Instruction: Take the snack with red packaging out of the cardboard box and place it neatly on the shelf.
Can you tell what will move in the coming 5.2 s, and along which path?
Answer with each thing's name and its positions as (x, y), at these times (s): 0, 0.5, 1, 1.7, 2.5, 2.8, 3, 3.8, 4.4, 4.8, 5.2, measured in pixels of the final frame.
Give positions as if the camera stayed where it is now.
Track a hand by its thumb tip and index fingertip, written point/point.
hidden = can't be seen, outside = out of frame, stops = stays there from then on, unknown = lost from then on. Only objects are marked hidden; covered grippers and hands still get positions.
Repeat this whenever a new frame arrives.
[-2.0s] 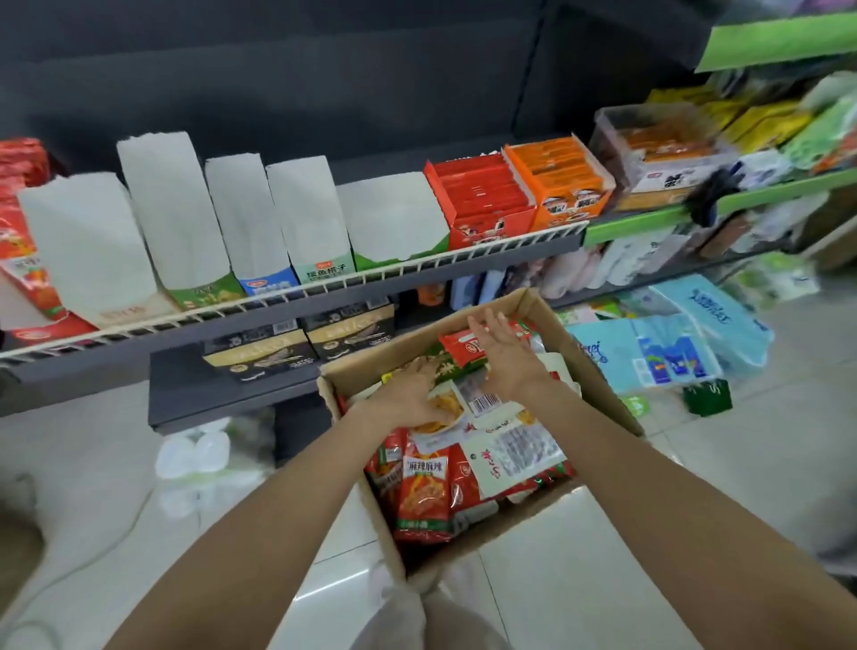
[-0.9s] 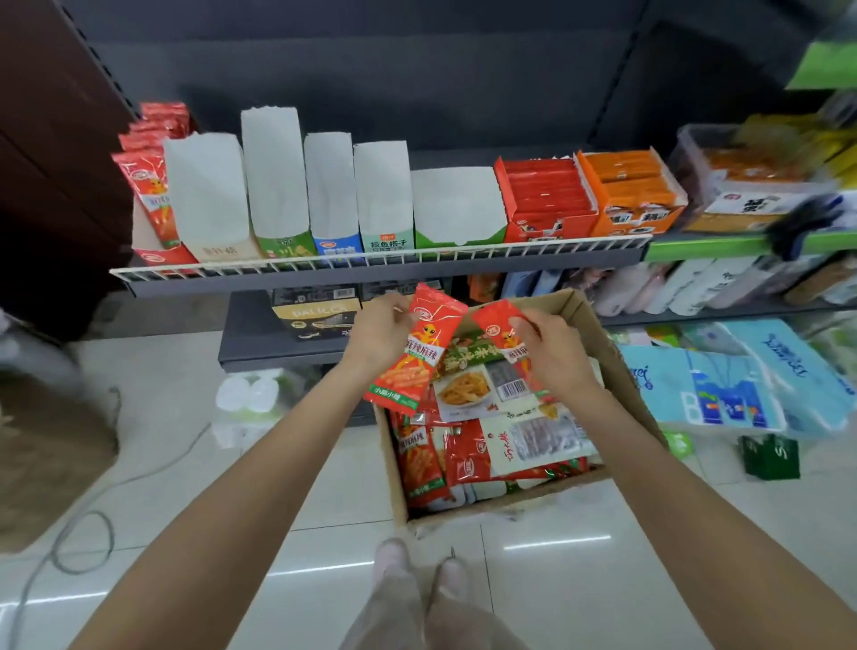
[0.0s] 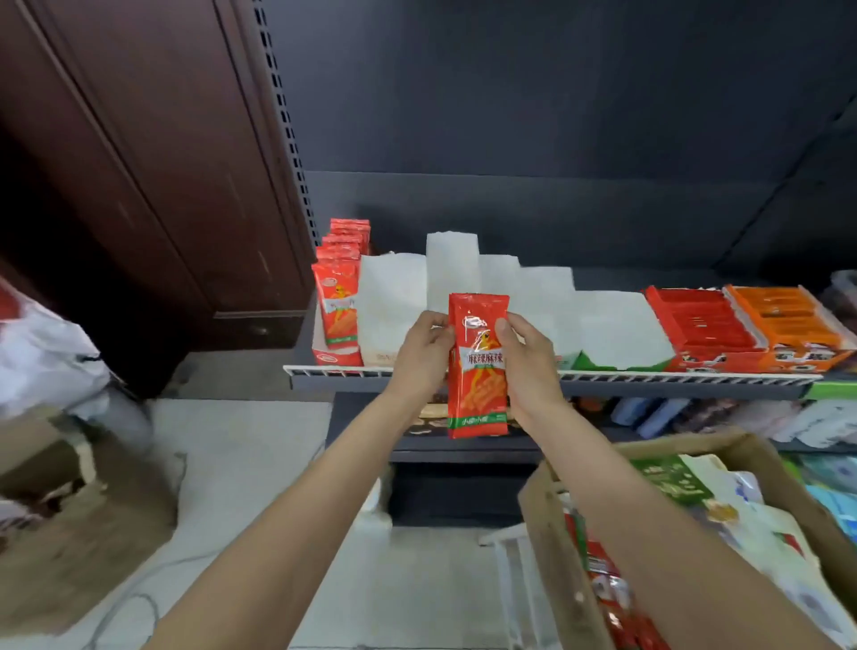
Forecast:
red snack packet: (479, 365) (322, 292) (326, 274) (330, 290) (333, 301) stops
red snack packet: hidden hidden hidden hidden hidden hidden hidden (629, 571) (659, 545) (701, 492) (663, 472)
red snack packet: hidden hidden hidden hidden hidden hidden (652, 601) (652, 601) (699, 538) (705, 498) (653, 458)
left hand: (452, 316)/(457, 324) (313, 273)/(305, 255) (316, 266)/(311, 244) (318, 274)/(321, 243) (346, 285)/(353, 275) (447, 362)/(451, 366) (545, 429)/(547, 428) (624, 567)/(604, 524) (664, 507)/(638, 468) (693, 437)/(694, 461) (667, 419)/(640, 400)
right hand: (498, 314)/(483, 315) (320, 281)/(331, 265) (320, 264)/(331, 249) (321, 281)/(331, 248) (392, 283)/(385, 274) (501, 381)/(495, 371) (591, 468)/(586, 455) (738, 599)/(702, 560) (736, 520)/(720, 538) (736, 476)/(698, 466) (670, 434)/(651, 405)

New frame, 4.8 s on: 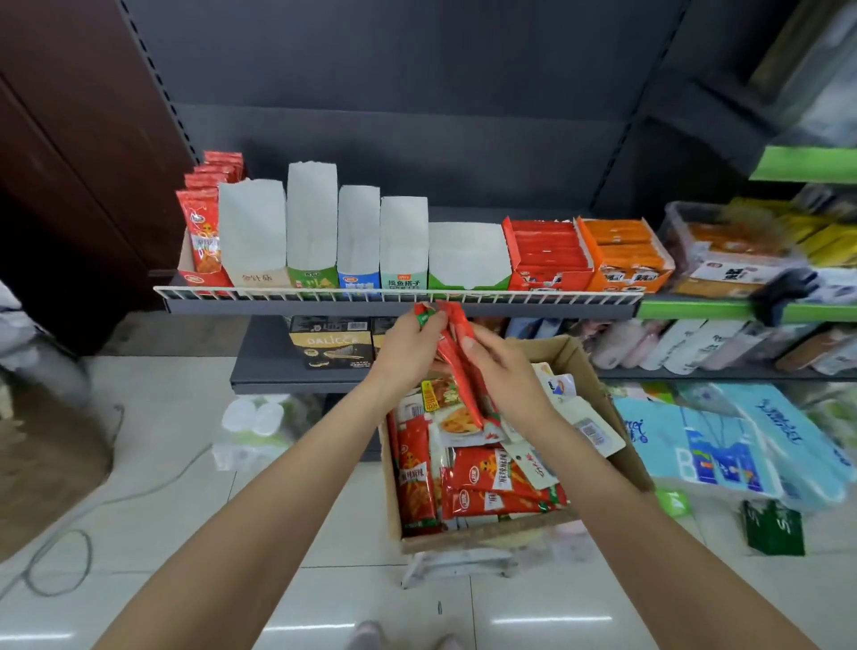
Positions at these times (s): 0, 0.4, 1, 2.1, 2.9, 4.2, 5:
red snack packet: (446, 351) (404, 331) (178, 240) (150, 178) hidden hidden hidden
red snack packet: (467, 365) (423, 332) (276, 272) (189, 191) (188, 237) (194, 240) (194, 240)
red snack packet: (495, 503) (495, 503) (495, 503) (495, 503) (495, 503) (495, 503) (499, 443)
red snack packet: (493, 470) (493, 470) (493, 470) (493, 470) (493, 470) (493, 470) (504, 444)
left hand: (442, 308)/(450, 330) (406, 287)/(398, 277) (168, 193)/(156, 207) (162, 187)/(167, 177) (175, 209)/(183, 194) (440, 434)/(447, 409) (460, 390)/(451, 389)
right hand: (462, 332)/(440, 329) (410, 299)/(408, 282) (233, 220)/(251, 233) (168, 168)/(185, 157) (169, 223)/(190, 200) (488, 444)/(496, 420) (500, 427)/(502, 432)

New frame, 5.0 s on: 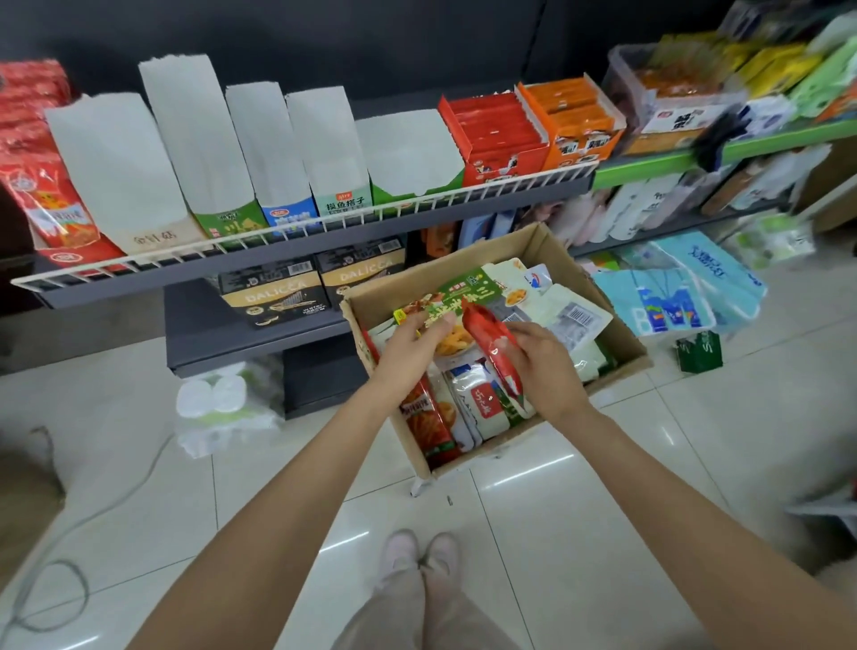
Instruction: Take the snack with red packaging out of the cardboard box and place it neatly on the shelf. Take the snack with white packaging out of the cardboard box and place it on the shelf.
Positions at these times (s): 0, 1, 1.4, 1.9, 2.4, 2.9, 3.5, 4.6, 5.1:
red snack packet: (490, 351) (33, 206) outside outside outside hidden hidden hidden hidden
red snack packet: (501, 351) (141, 202) outside (38, 198) (30, 208) (42, 219) stops
white enoki snack pouch: hidden hidden hidden hidden hidden hidden (510, 274) (512, 278) (529, 282)
white enoki snack pouch: hidden hidden hidden hidden hidden hidden (500, 317) (500, 317) (506, 301)
left hand: (457, 310)/(439, 311) (47, 177)/(80, 182) outside (9, 195)/outside outside (108, 170)/(132, 156) (461, 330)/(448, 281) (454, 323)/(436, 306) (498, 305)/(492, 323)
right hand: (502, 337)/(502, 340) (124, 167)/(145, 186) outside (15, 184)/(40, 150) outside/(16, 156) (157, 178)/(146, 167) (489, 325)/(513, 281) (534, 312)/(528, 301) (547, 286)/(549, 289)

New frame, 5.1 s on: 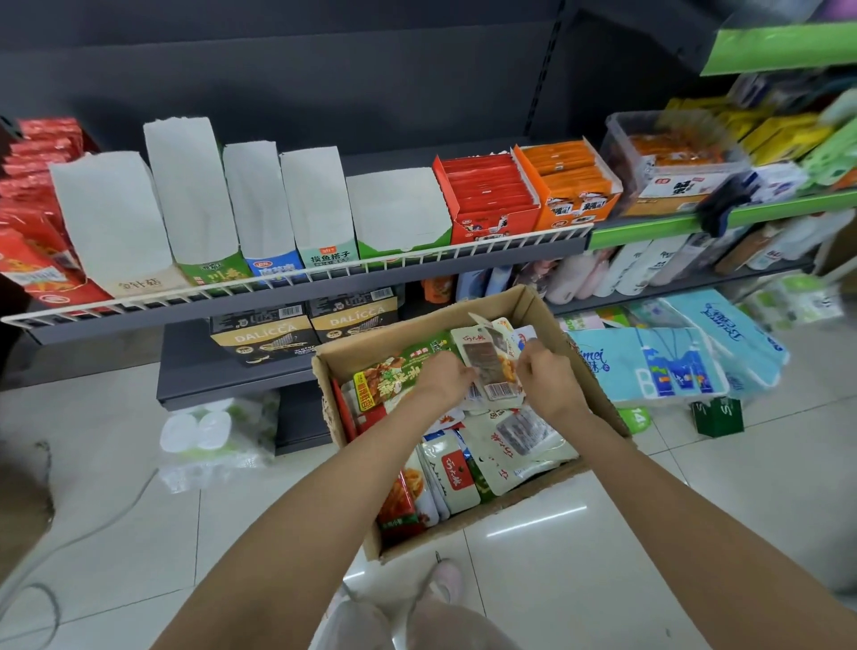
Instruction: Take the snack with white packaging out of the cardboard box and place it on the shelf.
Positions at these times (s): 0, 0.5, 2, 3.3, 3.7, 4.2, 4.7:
white enoki snack pouch: (506, 348) (513, 305) (100, 200) (106, 210) hidden hidden hidden
white enoki snack pouch: (485, 365) (492, 306) outside (85, 145) (110, 202) (121, 209) (121, 209)
left hand: (473, 370)/(466, 389) (513, 342)/(502, 347) outside (6, 120)/(12, 101) (47, 155)/(45, 135) (61, 151)/(74, 133) (350, 268)/(358, 262)
right hand: (524, 355)/(528, 357) (525, 340)/(513, 308) (117, 179)/(129, 177) (140, 154)/(124, 144) (114, 163)/(116, 151) (125, 149)/(121, 139) (399, 288)/(401, 277)

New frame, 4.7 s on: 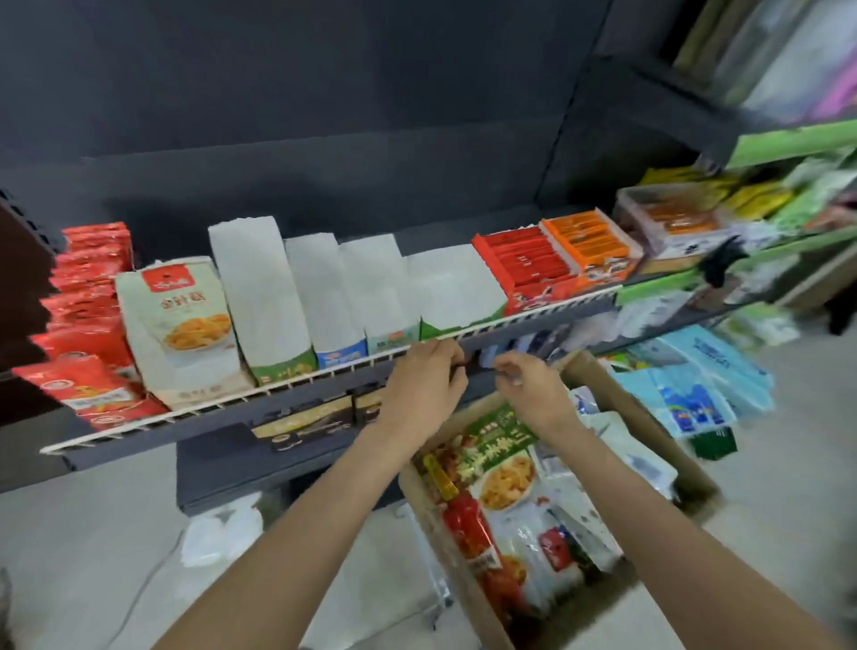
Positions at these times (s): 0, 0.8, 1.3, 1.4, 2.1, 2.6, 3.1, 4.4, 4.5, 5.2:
white enoki snack pouch: hidden (572, 445) (577, 401) (565, 396) (267, 334) (131, 284) (157, 259) hidden hidden hidden
white enoki snack pouch: hidden (595, 415) (639, 356) (622, 351) (297, 320) (172, 287) (173, 304) (184, 316) (182, 315) (191, 320)
left hand: (460, 362)/(460, 354) (543, 451)/(537, 427) (552, 398)/(544, 394) (537, 371)/(528, 373) (234, 274)/(258, 292) (106, 243)/(102, 245) (121, 264)/(103, 265) (131, 279)/(149, 274) (132, 276)/(149, 268) (383, 343)/(392, 337)
right hand: (497, 373)/(491, 360) (612, 420)/(607, 421) (648, 386)/(645, 369) (632, 380)/(627, 355) (301, 344)/(282, 322) (192, 303)/(184, 275) (209, 278)/(207, 269) (184, 267)/(192, 260) (181, 266)/(191, 260) (428, 354)/(415, 346)

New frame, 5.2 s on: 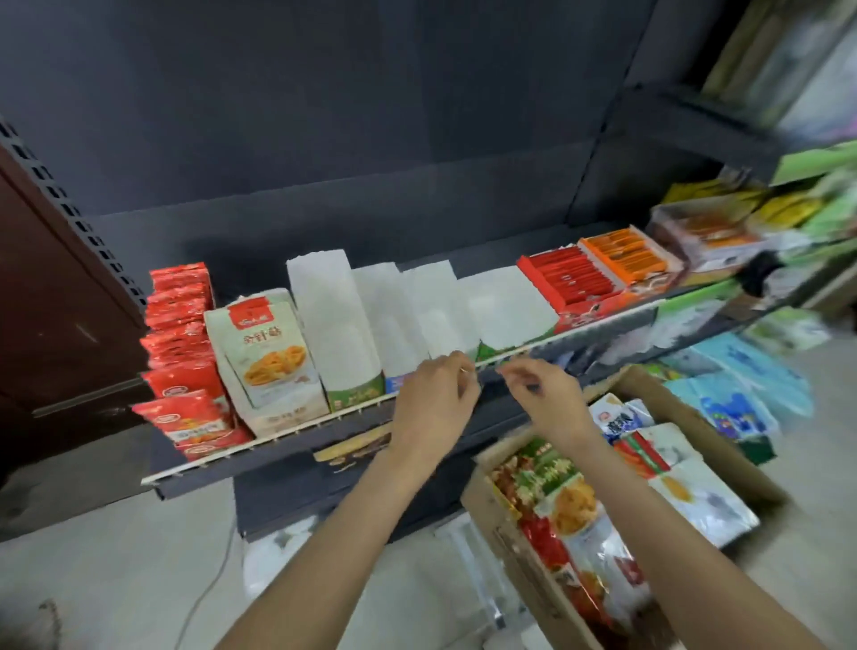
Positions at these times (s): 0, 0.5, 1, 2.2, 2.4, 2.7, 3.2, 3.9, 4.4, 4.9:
red snack packet: (640, 454) (640, 454) (628, 443) (606, 424) (533, 441) (319, 432) (159, 405) (164, 390) (179, 400) (196, 400)
white enoki snack pouch: (683, 472) (683, 472) (722, 462) (692, 445) (575, 441) (418, 435) (253, 348) (258, 356) (257, 361) (251, 359)
left hand: (470, 369)/(475, 363) (655, 520)/(621, 451) (638, 473)/(613, 441) (626, 436)/(616, 410) (540, 431)/(556, 419) (302, 421)/(311, 434) (154, 397)/(146, 391) (161, 381)/(152, 371) (177, 390)/(171, 381) (196, 409)/(165, 355)
right hand: (507, 377)/(493, 370) (689, 520)/(664, 461) (713, 457)/(714, 446) (681, 413)/(629, 409) (558, 448)/(550, 407) (421, 418)/(420, 397) (282, 342)/(277, 320) (265, 334)/(257, 307) (264, 346)/(251, 304) (259, 327)/(262, 315)

